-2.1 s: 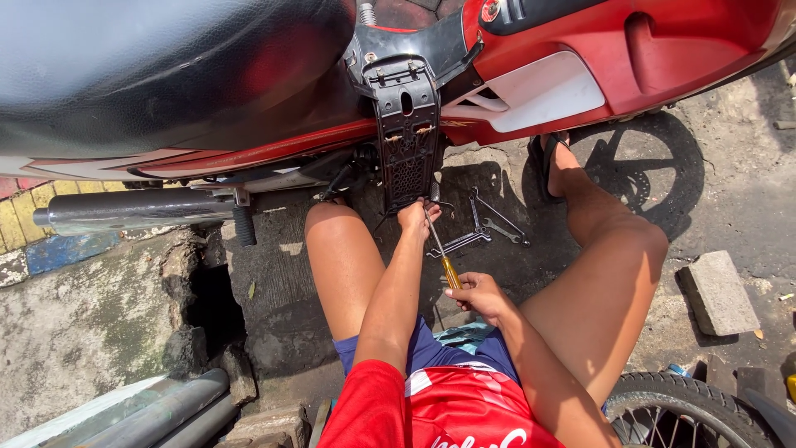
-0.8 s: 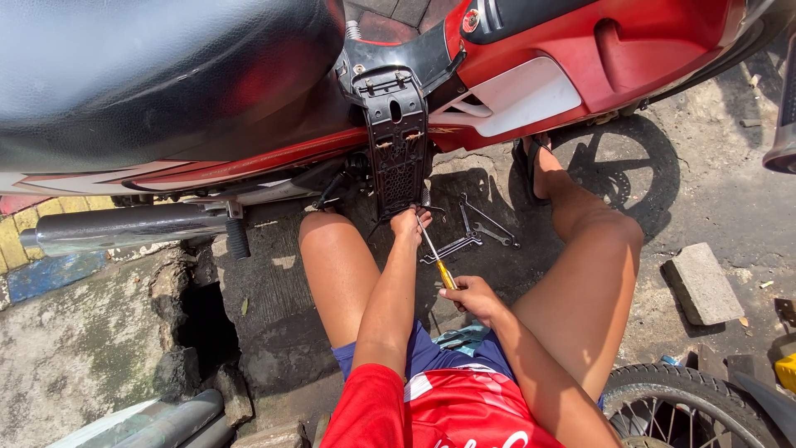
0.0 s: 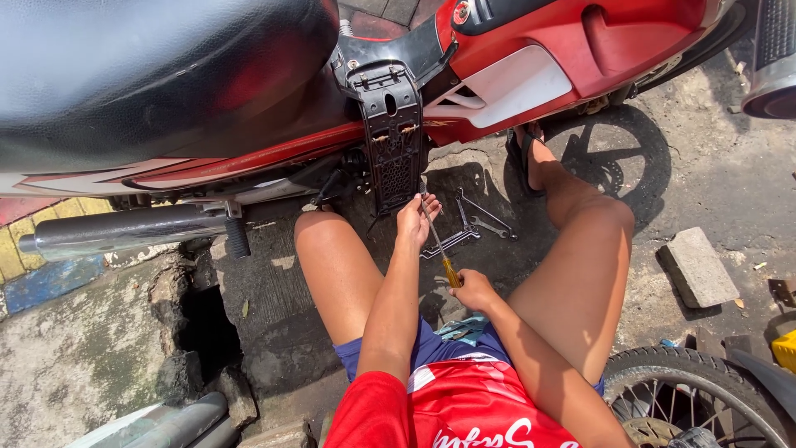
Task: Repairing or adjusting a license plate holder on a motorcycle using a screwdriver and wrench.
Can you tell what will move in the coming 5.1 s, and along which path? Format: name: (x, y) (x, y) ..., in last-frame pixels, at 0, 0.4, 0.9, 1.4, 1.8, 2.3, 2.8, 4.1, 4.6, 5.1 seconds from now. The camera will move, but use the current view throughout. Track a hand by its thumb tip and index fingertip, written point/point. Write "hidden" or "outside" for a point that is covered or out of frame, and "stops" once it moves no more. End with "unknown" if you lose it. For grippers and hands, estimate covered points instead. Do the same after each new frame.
yellow-handled screwdriver: (443, 253) (450, 249) (501, 245) (480, 230) (472, 230) (484, 223) (507, 222) (498, 218) stops
left hand: (415, 195)/(425, 194) (429, 194)/(438, 184) (420, 205)/(427, 202) (458, 251)/(461, 256) (455, 257)/(460, 271) (436, 249)/(439, 258) (426, 246)/(429, 255) (433, 256)/(429, 262) (438, 256)/(434, 261) (407, 211)/(406, 205)
right hand: (450, 292)/(456, 281) (451, 291)/(457, 277) (474, 281)/(473, 273) (464, 260)/(465, 261) (461, 264)/(461, 262) (471, 250)/(477, 255) (486, 244)/(494, 250) (484, 235)/(487, 240) stops

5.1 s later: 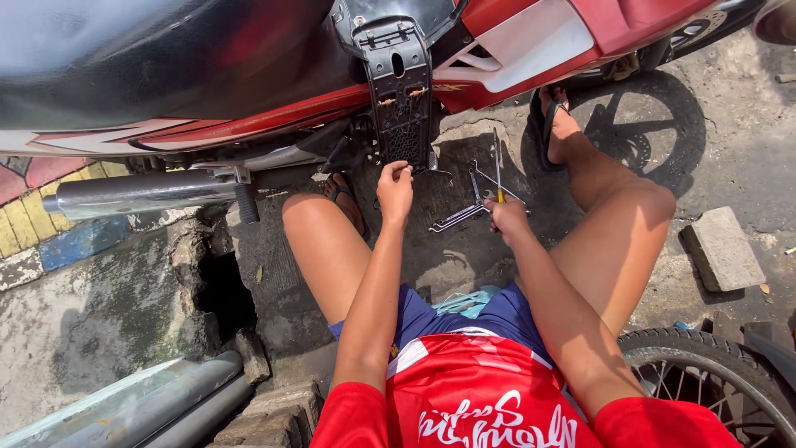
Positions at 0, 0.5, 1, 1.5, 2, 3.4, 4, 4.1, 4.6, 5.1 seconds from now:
yellow-handled screwdriver: (499, 180) (521, 181) (510, 160) (528, 168) (537, 168) (548, 177) (594, 180) (610, 186) (667, 175) (605, 180)
black perforated holder rack with brackets: (402, 102) (398, 101) (406, 92) (457, 109) (454, 128) (485, 240) (489, 238) (495, 235) (505, 147) (467, 129)
left hand: (407, 172)/(407, 165) (383, 95)/(362, 97) (390, 78)/(390, 85) (442, 123)/(436, 136) (439, 128)/(440, 146) (488, 224)/(477, 228) (480, 212)/(477, 201) (460, 202)/(454, 184) (390, 215)/(399, 215) (429, 156)/(443, 136)
right hand: (486, 202)/(490, 203) (517, 204)/(520, 203) (508, 183)/(511, 183) (522, 189)/(525, 191) (531, 189)/(534, 192) (532, 208)/(527, 199) (551, 212)/(545, 202) (566, 211)/(559, 200) (610, 174)/(608, 153) (549, 173)/(547, 159)

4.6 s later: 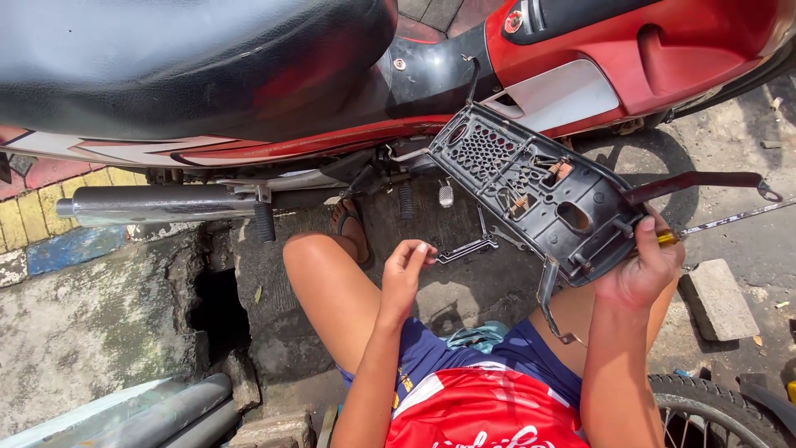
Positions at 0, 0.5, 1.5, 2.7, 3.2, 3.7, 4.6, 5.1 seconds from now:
yellow-handled screwdriver: (703, 228) (643, 228) (520, 227) (497, 209) (512, 220) (614, 233) (481, 269) (487, 267)
black perforated holder rack with brackets: (535, 189) (500, 170) (447, 134) (439, 116) (443, 109) (455, 108) (458, 116) (463, 115)
left hand: (422, 249)/(430, 249) (467, 194)/(480, 176) (434, 182)/(433, 164) (424, 201)/(421, 190) (432, 190)/(429, 183) (451, 188)/(457, 193) (444, 187)/(455, 180) (452, 186)/(464, 176)
right hand: (647, 223)/(643, 203) (586, 218)/(583, 205) (496, 235)/(493, 219) (475, 212)/(476, 195) (491, 225)/(489, 214) (571, 234)/(573, 223) (493, 307)/(490, 283) (498, 302)/(495, 277)

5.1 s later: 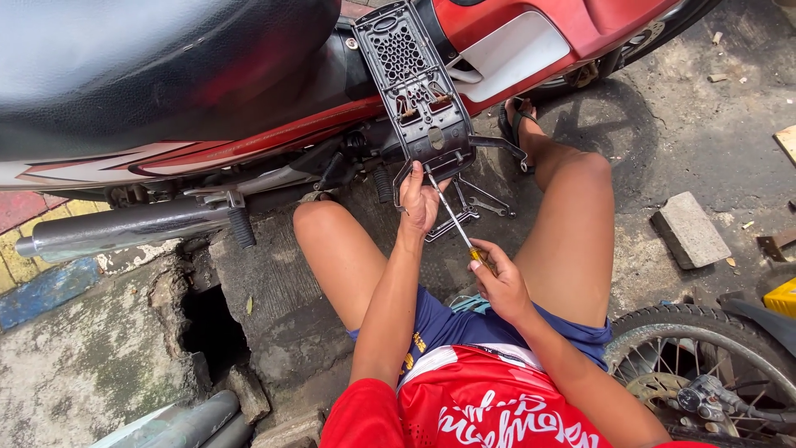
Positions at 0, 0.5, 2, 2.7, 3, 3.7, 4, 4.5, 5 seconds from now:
yellow-handled screwdriver: (463, 234) (466, 231) (465, 227) (465, 224) (476, 225) (462, 221) (476, 223) (466, 220) (474, 222)
right hand: (478, 265)/(472, 243) (480, 264)/(475, 241) (484, 240)/(468, 225) (470, 251)/(470, 223) (507, 242)/(480, 218) (467, 251)/(466, 225) (516, 234)/(483, 220) (478, 247)/(473, 223) (497, 238)/(479, 222)

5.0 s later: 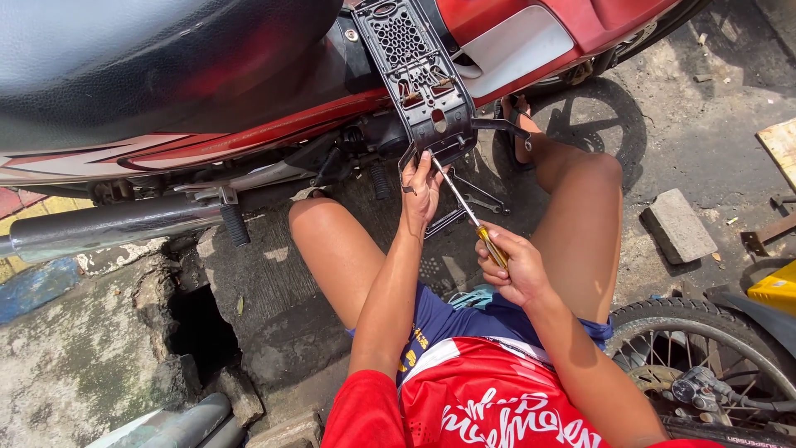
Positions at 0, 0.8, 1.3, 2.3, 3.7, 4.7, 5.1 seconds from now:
right hand: (496, 234)/(477, 218) (478, 243)/(474, 217) (494, 232)/(473, 215) (471, 248)/(472, 221) (473, 244)/(469, 219) (479, 240)/(469, 222) (484, 246)/(459, 238)

